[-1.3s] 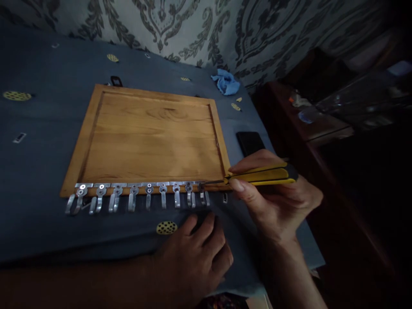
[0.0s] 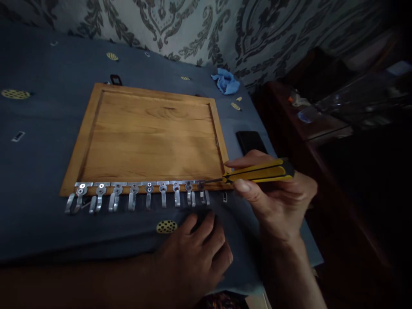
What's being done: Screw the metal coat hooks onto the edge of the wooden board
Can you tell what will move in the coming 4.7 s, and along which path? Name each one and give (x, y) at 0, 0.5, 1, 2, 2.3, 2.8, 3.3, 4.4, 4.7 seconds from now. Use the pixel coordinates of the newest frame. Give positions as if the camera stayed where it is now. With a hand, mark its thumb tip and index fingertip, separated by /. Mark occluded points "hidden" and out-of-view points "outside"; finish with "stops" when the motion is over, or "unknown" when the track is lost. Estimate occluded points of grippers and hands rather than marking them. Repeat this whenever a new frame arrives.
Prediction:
yellow and black screwdriver: (247, 174) (247, 174) (249, 175) (253, 174) (252, 175) (247, 177) (272, 177) (277, 181) (266, 180)
left hand: (229, 265)/(223, 240) (229, 261)/(223, 239) (228, 260)/(223, 240) (228, 259)/(223, 239) (227, 259)/(223, 239) (228, 260)/(223, 241) (227, 260)/(223, 239) (228, 261)/(224, 246) (228, 261)/(224, 249)
right hand: (226, 176)/(228, 174) (221, 174)/(227, 180) (229, 174)/(233, 178) (231, 169)/(235, 183) (227, 170)/(232, 181) (227, 178)/(227, 182) (257, 174)/(248, 175) (262, 170)/(252, 178) (250, 172)/(246, 182)

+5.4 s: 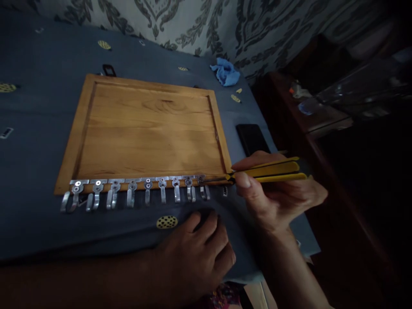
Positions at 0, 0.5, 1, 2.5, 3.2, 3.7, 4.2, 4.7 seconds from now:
yellow and black screwdriver: (253, 174) (253, 174) hidden (243, 164) (225, 167) (237, 163) (239, 155) (243, 150)
left hand: (228, 254)/(225, 243) (230, 254)/(225, 243) (229, 252)/(225, 243) (225, 262)/(223, 240) (214, 303)/(217, 274) (141, 261)/(136, 226) (127, 299)/(134, 268) (217, 290)/(217, 262)

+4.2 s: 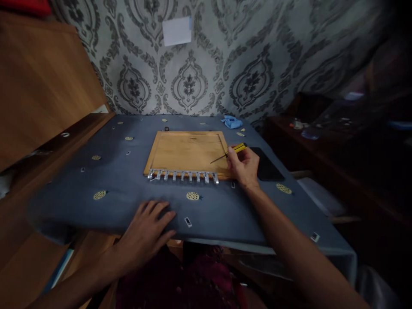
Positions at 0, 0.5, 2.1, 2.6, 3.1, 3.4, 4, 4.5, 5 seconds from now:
yellow and black screwdriver: (230, 153) (232, 150) (224, 152) (222, 151) (226, 150) (224, 151) (217, 152) (222, 151) (224, 155)
left hand: (173, 227)/(177, 213) (230, 238)/(230, 223) unknown
right hand: (227, 146)/(229, 150) (233, 144)/(230, 150) (229, 144)/(228, 153) (229, 143)/(229, 152) (230, 144)/(232, 150) (227, 147)/(230, 149) (220, 151)/(221, 152) (225, 146)/(228, 151) (227, 146)/(229, 153)

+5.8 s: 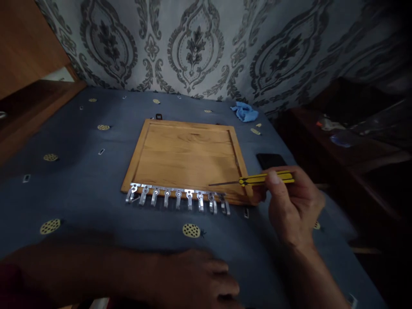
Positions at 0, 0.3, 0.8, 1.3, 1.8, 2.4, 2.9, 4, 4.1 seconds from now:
yellow and black screwdriver: (252, 180) (252, 179) (251, 182) (258, 184) (263, 185) (262, 189) (257, 190) (239, 180) (237, 180)
left hand: outside/(227, 307) outside/(227, 304) (226, 229)/(219, 199) (217, 219)/(216, 180) (215, 214)/(215, 179) (214, 212)/(215, 177) (213, 211)/(215, 177) (213, 212)/(213, 184) (214, 211)/(213, 184)
right hand: (264, 171)/(261, 179) (267, 171)/(262, 177) (260, 173)/(258, 181) (269, 175)/(265, 181) (273, 177)/(269, 182) (272, 179)/(267, 185) (264, 180)/(263, 187) (232, 178)/(235, 179) (230, 178)/(234, 180)

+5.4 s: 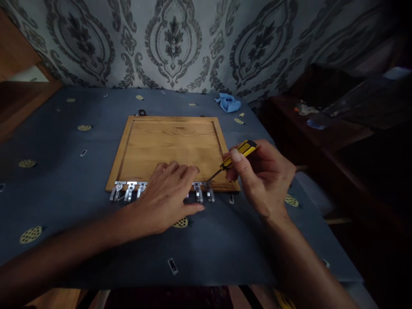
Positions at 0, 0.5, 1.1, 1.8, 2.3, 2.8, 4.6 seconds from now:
yellow and black screwdriver: (228, 162) (222, 163) (217, 161) (217, 160) (214, 164) (229, 153) (190, 122)
left hand: (200, 204)/(196, 178) (226, 292)/(213, 285) (216, 289)/(232, 273) (212, 286)/(230, 270) (211, 286)/(228, 269) (220, 285)/(234, 272) unknown
right hand: (227, 150)/(232, 159) (218, 155)/(223, 162) (215, 154)/(219, 154) (215, 158)/(215, 154) (211, 162)/(210, 161) (230, 147)/(228, 149) (189, 115)/(193, 118)

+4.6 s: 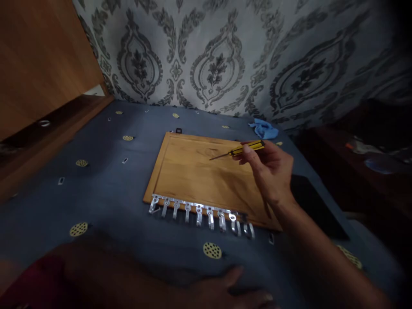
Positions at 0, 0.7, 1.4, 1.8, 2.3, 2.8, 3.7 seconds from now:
yellow and black screwdriver: (238, 151) (266, 191) (268, 196) (280, 199) (275, 200) (263, 200) (262, 203)
right hand: (241, 146)/(240, 147) (265, 183)/(268, 189) (267, 191)/(271, 197) (275, 189)/(283, 201) (271, 192)/(281, 203) (261, 196)/(262, 198) (262, 199)/(262, 203)

